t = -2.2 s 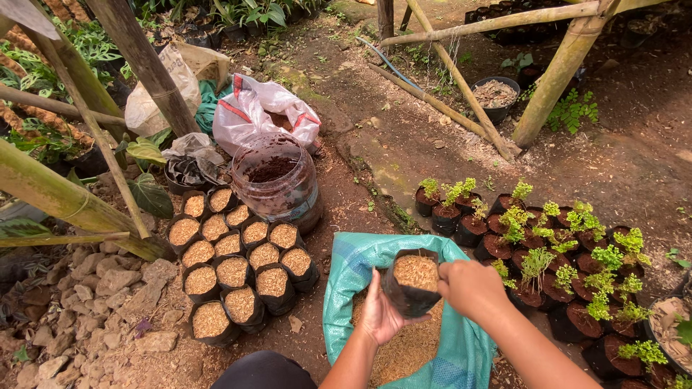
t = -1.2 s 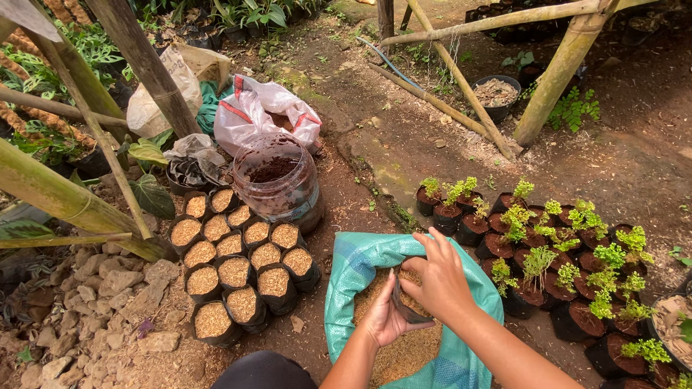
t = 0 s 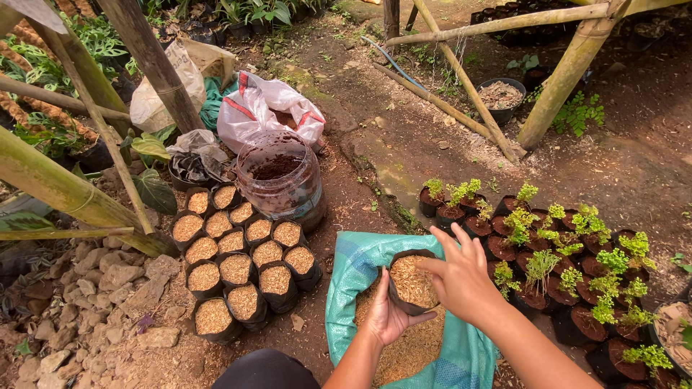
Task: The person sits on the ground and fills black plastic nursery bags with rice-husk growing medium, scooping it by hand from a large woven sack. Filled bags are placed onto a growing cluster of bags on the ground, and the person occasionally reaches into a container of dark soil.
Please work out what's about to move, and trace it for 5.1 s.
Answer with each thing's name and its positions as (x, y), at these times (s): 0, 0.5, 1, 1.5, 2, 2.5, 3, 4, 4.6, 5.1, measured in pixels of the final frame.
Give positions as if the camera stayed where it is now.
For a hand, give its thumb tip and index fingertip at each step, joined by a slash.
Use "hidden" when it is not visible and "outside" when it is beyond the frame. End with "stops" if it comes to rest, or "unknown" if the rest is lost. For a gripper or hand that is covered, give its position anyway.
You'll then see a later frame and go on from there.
black nursery bag filled with rice husks: (413, 283) (408, 286) (415, 286) (404, 286) (395, 294) (396, 293) (407, 299) (415, 307) (413, 299) (413, 297)
left hand: (380, 261)/(406, 268) (382, 265)/(402, 269) (380, 264)/(414, 266) (367, 268)/(403, 268) (357, 274)/(393, 275) (358, 272)/(397, 273) (371, 276)/(408, 279) (390, 277)/(410, 284) (387, 272)/(424, 284) (385, 270)/(413, 281)
right hand: (433, 278)/(417, 264) (427, 295)/(397, 281) (444, 281)/(429, 267) (434, 321)/(427, 303) (389, 374)/(390, 345) (405, 327)/(406, 309) (422, 291)/(421, 278) (413, 291)/(411, 286) (423, 317)/(403, 305) (430, 313)/(413, 304)

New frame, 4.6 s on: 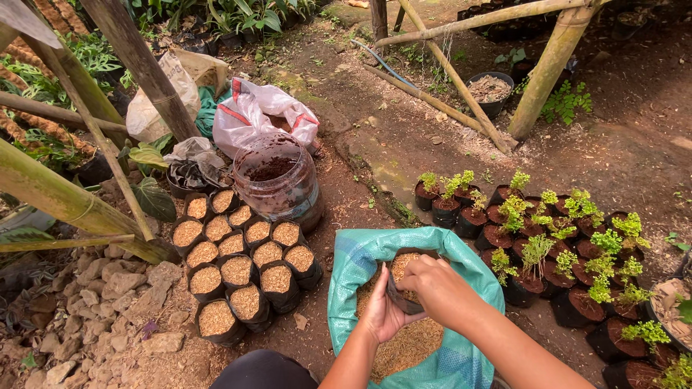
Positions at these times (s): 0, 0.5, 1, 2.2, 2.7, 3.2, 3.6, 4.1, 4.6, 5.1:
left hand: (382, 256)/(419, 267) (381, 254)/(409, 265) (381, 256)/(411, 267) (377, 260)/(411, 263) (382, 266)/(414, 270) (370, 263)/(402, 262) (377, 265)/(410, 266) (369, 262)/(407, 263) stops
right hand: (419, 296)/(400, 286) (426, 292)/(409, 285) (422, 298)/(401, 289) (454, 279)/(428, 274) (438, 277)/(415, 267) (427, 284)/(444, 286) (427, 261)/(431, 258) (430, 267)/(407, 257) (440, 275)/(412, 260) (436, 272)/(408, 257)

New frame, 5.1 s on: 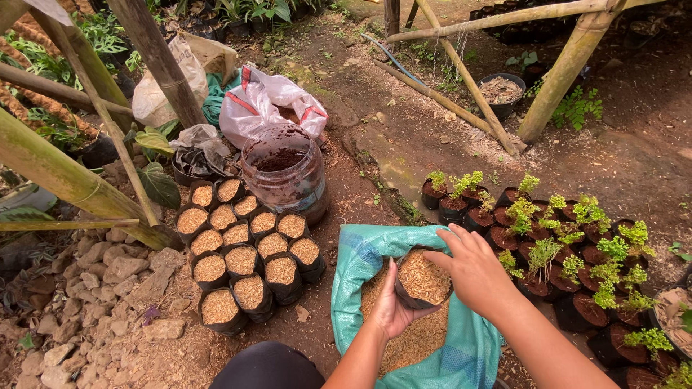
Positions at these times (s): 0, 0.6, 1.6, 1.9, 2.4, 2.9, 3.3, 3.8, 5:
black nursery bag filled with rice husks: (423, 279) (424, 274) (432, 284) (430, 283) (416, 272) (417, 274) (415, 276) (408, 271) (376, 270)
left hand: (388, 256)/(425, 261) (387, 254)/(421, 255) (400, 259)/(429, 266) (397, 259)/(427, 264) (386, 258)/(416, 257) (381, 258)/(414, 258) (378, 260)/(410, 259) (373, 259)/(404, 255) (338, 267)/(370, 258)
right hand: (458, 270)/(428, 253) (442, 271)/(467, 272) (448, 259)/(443, 249) (461, 268)/(433, 254) (426, 304)/(425, 284) (451, 280)/(431, 270) (439, 266)/(429, 254) (429, 256)/(422, 248) (390, 256)/(402, 238)

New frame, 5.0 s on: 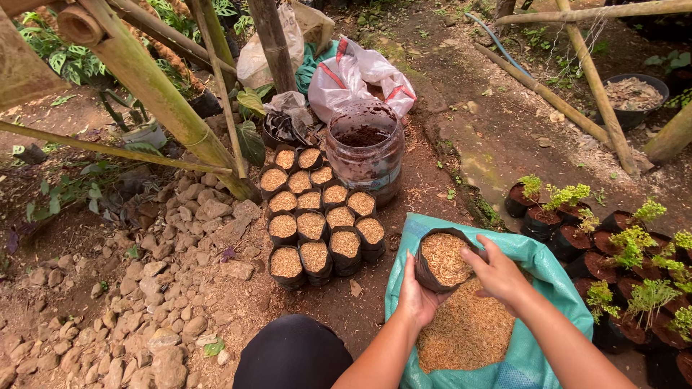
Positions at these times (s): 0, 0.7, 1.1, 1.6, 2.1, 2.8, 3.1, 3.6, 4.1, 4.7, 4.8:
black nursery bag filled with rice husks: (444, 259) (432, 246) (342, 216) (265, 284) (236, 284) (238, 272) (239, 271) (240, 264) stops
left hand: (406, 247)/(439, 247) (422, 238)/(400, 232) (316, 218)/(312, 206) (242, 289)/(250, 275) (217, 297)/(221, 287) (221, 279)/(225, 271) (223, 279)/(228, 271) (224, 266)/(228, 261) (227, 259)/(229, 257) (230, 251)/(234, 251) (230, 251)/(234, 251)
right hand: (464, 249)/(478, 233) (449, 224)/(438, 224) (352, 198)/(358, 193) (278, 272)/(286, 257) (253, 295)/(246, 283) (251, 299)/(237, 285) (250, 299)/(239, 280) (248, 293)/(240, 274) (250, 290)/(242, 283) (256, 286)/(246, 270) (256, 286)/(248, 271)

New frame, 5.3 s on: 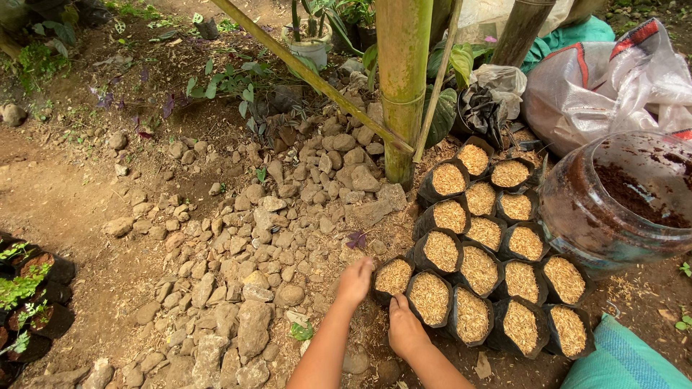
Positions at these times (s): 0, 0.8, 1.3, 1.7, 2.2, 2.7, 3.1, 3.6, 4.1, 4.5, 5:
left hand: (370, 258)/(370, 253) (368, 264)/(374, 241) (381, 241)/(385, 232) (370, 253)/(379, 235) (356, 321)/(363, 312) (374, 309)/(371, 299) (377, 309)/(368, 294) (378, 309)/(371, 293) (372, 312)/(368, 304) (410, 346)/(405, 321) (437, 357)/(437, 334)
right hand: (401, 326)/(395, 295) (393, 325)/(392, 296) (400, 317)/(397, 289) (396, 328)/(396, 295) (393, 329)/(396, 298) (391, 333)/(393, 300) (391, 333)/(391, 301) (389, 329)/(391, 297) (416, 328)/(412, 312) (422, 344)/(415, 327) (418, 346)/(406, 331)

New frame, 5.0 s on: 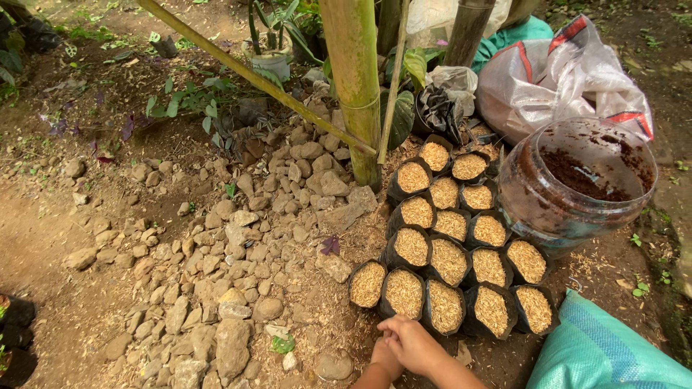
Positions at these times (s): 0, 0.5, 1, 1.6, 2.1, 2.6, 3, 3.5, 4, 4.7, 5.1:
left hand: (413, 349)/(411, 327) (396, 343)/(391, 322) (359, 310)/(349, 300) (360, 309)/(352, 303) (366, 307)/(339, 269) (355, 308)/(336, 265) (381, 314)/(375, 297) outside outside unknown
right hand: (391, 340)/(379, 327) (377, 333)/(365, 316) (376, 316)/(362, 296) (376, 324)/(365, 304) (369, 324)/(361, 305) (375, 302)/(370, 285) (428, 356)/(417, 332) outside outside unknown

